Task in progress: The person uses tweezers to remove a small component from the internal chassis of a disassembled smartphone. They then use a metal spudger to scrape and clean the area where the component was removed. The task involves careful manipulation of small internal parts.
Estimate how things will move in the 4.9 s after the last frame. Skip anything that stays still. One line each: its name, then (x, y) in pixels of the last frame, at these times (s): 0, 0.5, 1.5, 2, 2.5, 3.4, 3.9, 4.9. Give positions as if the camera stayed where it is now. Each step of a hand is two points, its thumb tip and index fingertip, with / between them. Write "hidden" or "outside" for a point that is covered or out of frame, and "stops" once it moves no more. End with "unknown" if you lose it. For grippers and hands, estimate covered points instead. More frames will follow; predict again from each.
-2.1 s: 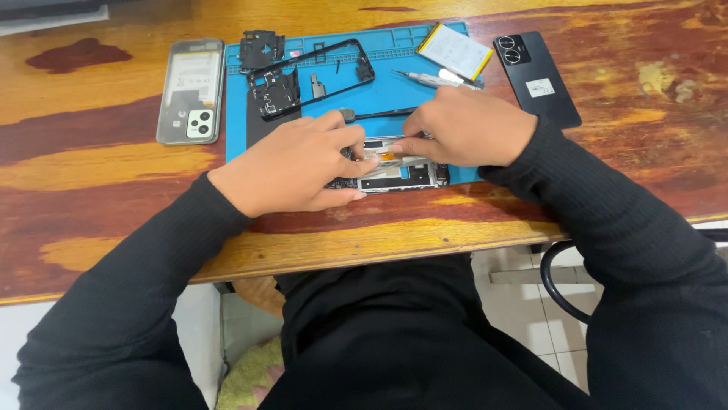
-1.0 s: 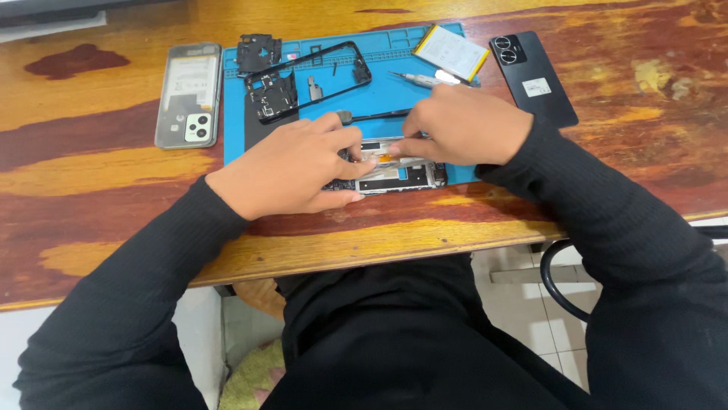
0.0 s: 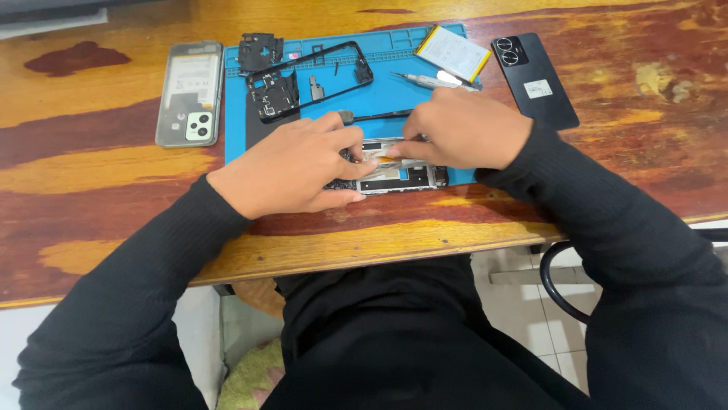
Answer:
metal tweezers: hidden hidden hidden hidden (394, 127) (378, 144) (398, 146) (382, 146)
right hand: (393, 155)/(417, 149) (394, 151)/(421, 147) (391, 153)/(414, 146) (394, 154)/(418, 147) (392, 141)/(396, 135) (378, 161)/(380, 146) (406, 149)/(389, 143) (381, 159)/(377, 149)

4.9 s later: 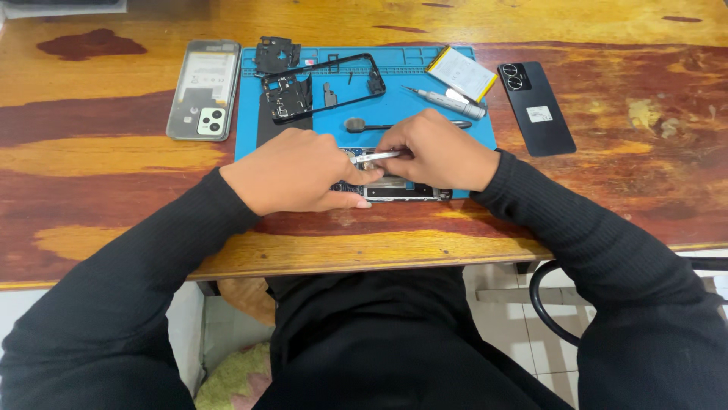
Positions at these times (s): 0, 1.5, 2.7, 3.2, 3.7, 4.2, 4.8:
metal tweezers: (389, 154) (407, 122) (424, 112) (427, 86) (399, 121) (430, 159) (437, 186)
right hand: (387, 166)/(384, 157) (413, 132)/(410, 123) (425, 120)/(417, 114) (409, 99)/(404, 111) (386, 154)/(386, 149) (412, 172)/(390, 165) (418, 192)/(392, 175)

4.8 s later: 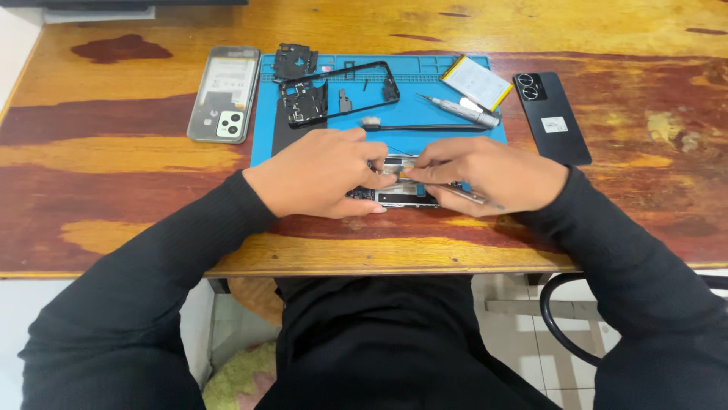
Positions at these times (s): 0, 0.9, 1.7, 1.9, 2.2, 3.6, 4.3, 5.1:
metal tweezers: (453, 189) (442, 219) (445, 221) (443, 219) (440, 223) (450, 209) (447, 206) (470, 151)
right hand: (433, 195)/(408, 177) (426, 210)/(407, 177) (424, 209)/(406, 185) (421, 209)/(405, 183) (420, 211)/(402, 184) (424, 206)/(404, 184) (423, 197)/(406, 177) (442, 164)/(421, 161)

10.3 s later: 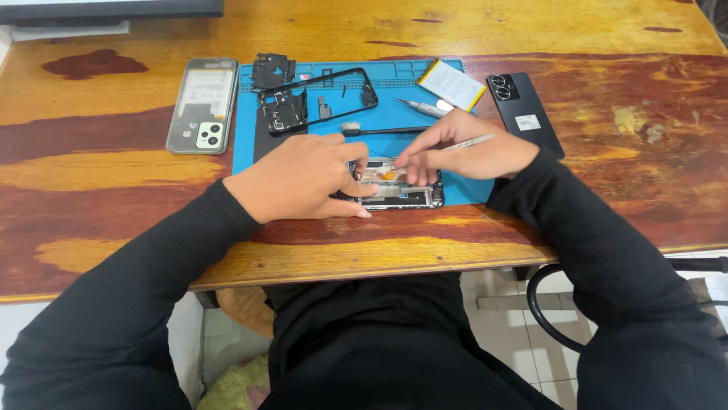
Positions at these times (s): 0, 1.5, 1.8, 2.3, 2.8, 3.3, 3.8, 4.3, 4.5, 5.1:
metal tweezers: (446, 149) (442, 156) (437, 162) (448, 149) (441, 155) (448, 149) (437, 161) (446, 153) (446, 152) (433, 160)
right hand: (419, 161)/(395, 164) (416, 167)/(393, 174) (410, 173)/(389, 177) (413, 164)/(392, 170) (413, 165)/(391, 171) (415, 162)/(394, 171) (406, 174)/(385, 180) (413, 165)/(391, 170) (413, 166)/(393, 172) (407, 168)/(385, 177)

